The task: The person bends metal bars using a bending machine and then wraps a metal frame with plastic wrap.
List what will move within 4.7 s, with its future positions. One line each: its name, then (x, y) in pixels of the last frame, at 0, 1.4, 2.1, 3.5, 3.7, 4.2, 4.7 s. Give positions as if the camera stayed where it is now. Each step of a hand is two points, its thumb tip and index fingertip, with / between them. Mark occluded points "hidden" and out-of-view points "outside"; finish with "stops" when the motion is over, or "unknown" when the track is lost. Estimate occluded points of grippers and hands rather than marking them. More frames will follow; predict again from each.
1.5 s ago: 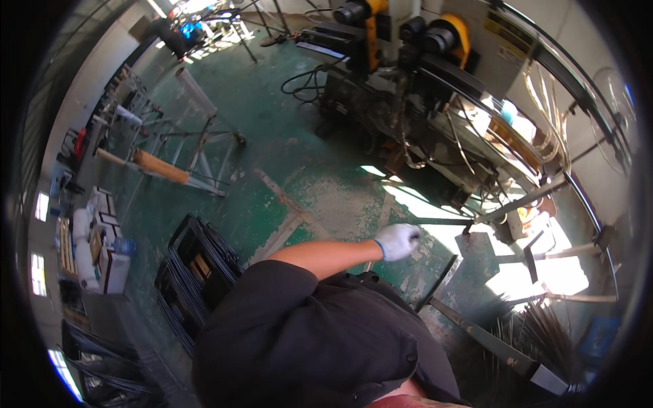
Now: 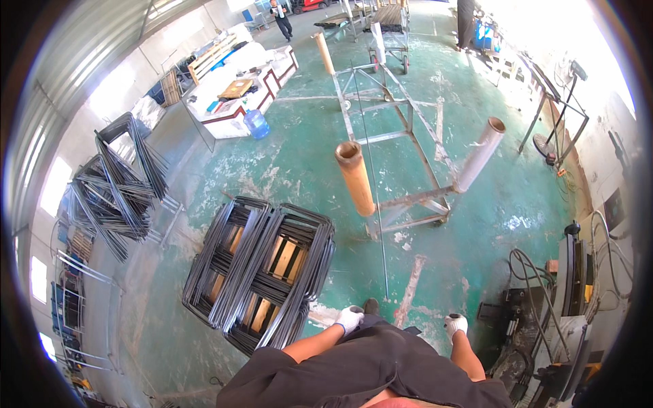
long black metal rod: (371, 171) (381, 140) (401, 79) (341, 49) (342, 50) (347, 34) (358, 36)
left hand: (362, 315)/(363, 313) (338, 296)/(336, 296) (334, 250)/(335, 250) (326, 194)/(329, 194) (330, 198)/(333, 195) (321, 192)/(322, 188) (295, 165)/(294, 159)
right hand: (445, 318)/(448, 316) (400, 243)/(400, 252) (415, 193)/(408, 205) (313, 147)/(310, 163) (314, 146)/(311, 162) (319, 141)/(315, 158) (321, 140)/(318, 156)

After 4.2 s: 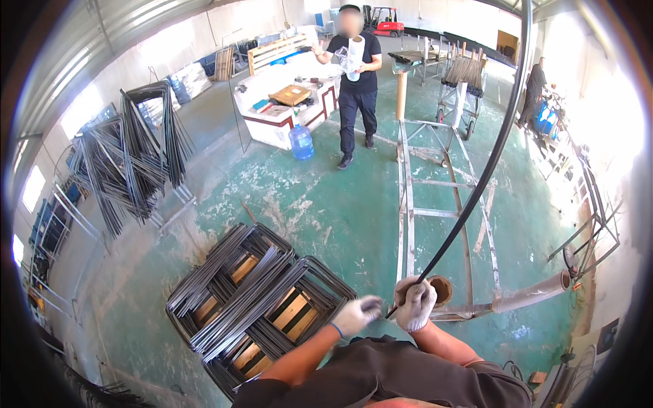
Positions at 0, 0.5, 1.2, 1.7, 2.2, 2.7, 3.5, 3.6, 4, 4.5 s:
long black metal rod: (502, 138) (519, 153) (529, 171) (531, 212) (542, 245) (562, 304) (512, 249) (519, 235) (563, 260) (585, 316)
left hand: (378, 308)/(378, 299) (357, 264)/(356, 251) (348, 273)/(349, 263) (360, 316)/(359, 309) (356, 340)/(355, 334) (401, 378)/(401, 365) (413, 376)/(409, 371) (415, 381)/(411, 375) (432, 383)/(432, 376) (452, 394)/(454, 392)
right hand: (421, 286)/(400, 291) (427, 292)/(405, 292) (431, 296)/(411, 294) (444, 287)/(425, 291) (455, 329)/(431, 326) (470, 373)/(446, 366) (439, 368)/(422, 370) (445, 380)/(422, 379) (477, 391)/(449, 379) (502, 399)/(481, 396)

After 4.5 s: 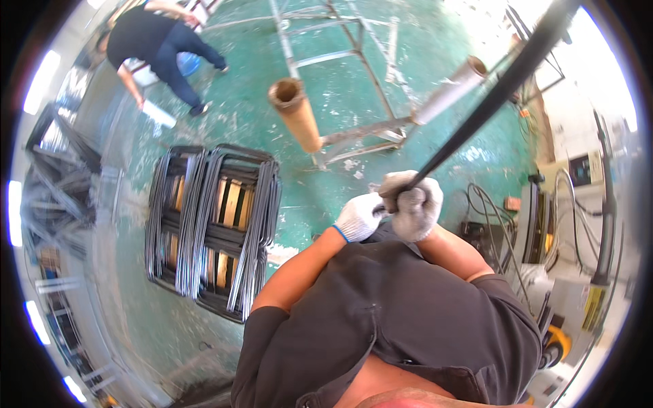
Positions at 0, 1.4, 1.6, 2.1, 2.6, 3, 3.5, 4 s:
long black metal rod: (510, 80) (519, 20) outside outside outside outside outside outside
left hand: (384, 212)/(385, 208) (502, 120)/(501, 118) (501, 97)/(499, 97) (469, 52)/(468, 52) (428, 8)/(427, 10) outside outside outside
right hand: (412, 187)/(385, 190) (524, 61)/(513, 66) (511, 39)/(503, 41) (455, 1)/(451, 2) outside outside outside outside

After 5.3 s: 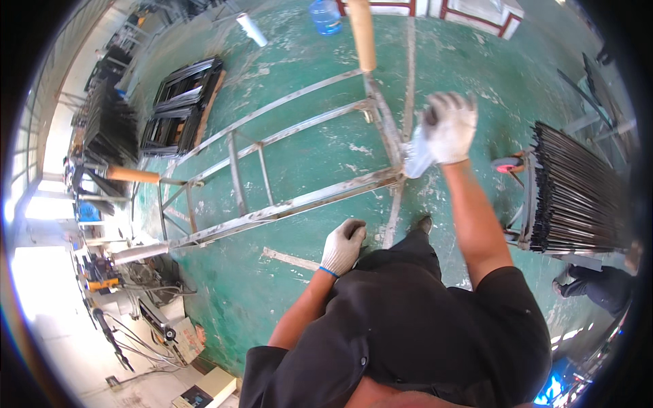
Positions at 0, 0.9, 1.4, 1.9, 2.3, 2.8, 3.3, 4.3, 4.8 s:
empty metal frame cart with tube-covered posts: (260, 168) (215, 160) (140, 196) (131, 200) (124, 197) (121, 187) (130, 165) (190, 82) (251, 41)
left hand: (361, 229)/(361, 224) (206, 273)/(209, 271) (166, 283)/(168, 281) (136, 248)/(138, 246) (112, 195)/(113, 192) (122, 158)/(121, 151) (132, 144)/(131, 140) (187, 69)/(187, 65) (235, 29)/(234, 27)
right hand: (427, 111)/(432, 97) (224, 213)/(222, 202) (131, 251)/(126, 237) (135, 253)/(134, 246) (131, 247)/(133, 243) (128, 238)/(126, 238) (136, 224)/(136, 226) (185, 157)/(187, 157) (235, 112)/(238, 112)

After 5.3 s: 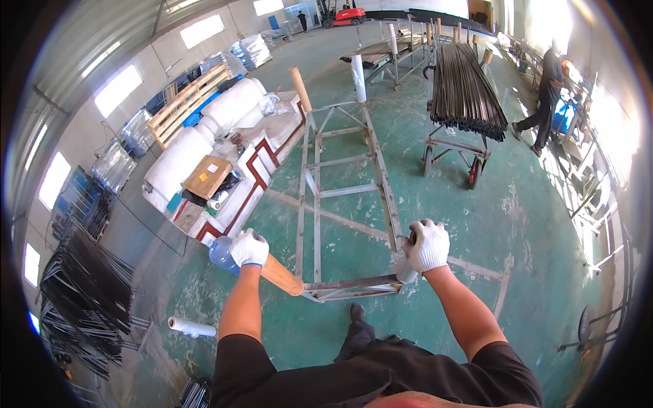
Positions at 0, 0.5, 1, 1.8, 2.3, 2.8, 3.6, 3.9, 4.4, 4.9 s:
empty metal frame cart with tube-covered posts: (347, 190) (338, 149) (340, 131) (346, 127) (345, 126) (346, 131) (352, 128) (359, 126) (393, 125) (333, 145)
left hand: (259, 237)/(254, 237) (275, 184)/(269, 182) (290, 165)/(284, 159) (290, 162)/(285, 156) (290, 162)/(285, 156) (291, 162)/(285, 157) (310, 195)/(307, 189) (342, 280)/(340, 283) (362, 259)/(359, 260) (448, 240)/(445, 243)
right hand: (411, 239)/(415, 231) (400, 179)/(405, 171) (397, 154)/(400, 147) stops

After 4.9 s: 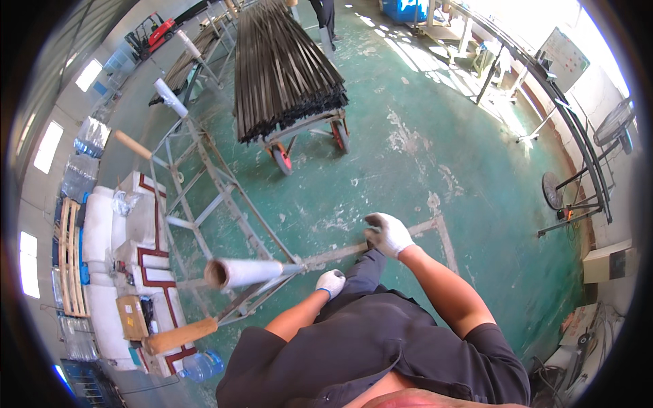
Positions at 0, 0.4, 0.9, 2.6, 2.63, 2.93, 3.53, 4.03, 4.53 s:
left hand: (343, 276)/(343, 276) (401, 161)/(399, 163) (390, 50)/(389, 51) (307, 28)/(306, 31) (304, 26)/(304, 30) (298, 5)/(297, 8) outside outside outside
right hand: (369, 233)/(372, 219) (464, 225)/(466, 228) (463, 180)/(466, 184) (340, 14)/(341, 16) (339, 13)/(340, 15) (352, 19)/(350, 21) outside outside/(321, 0) outside

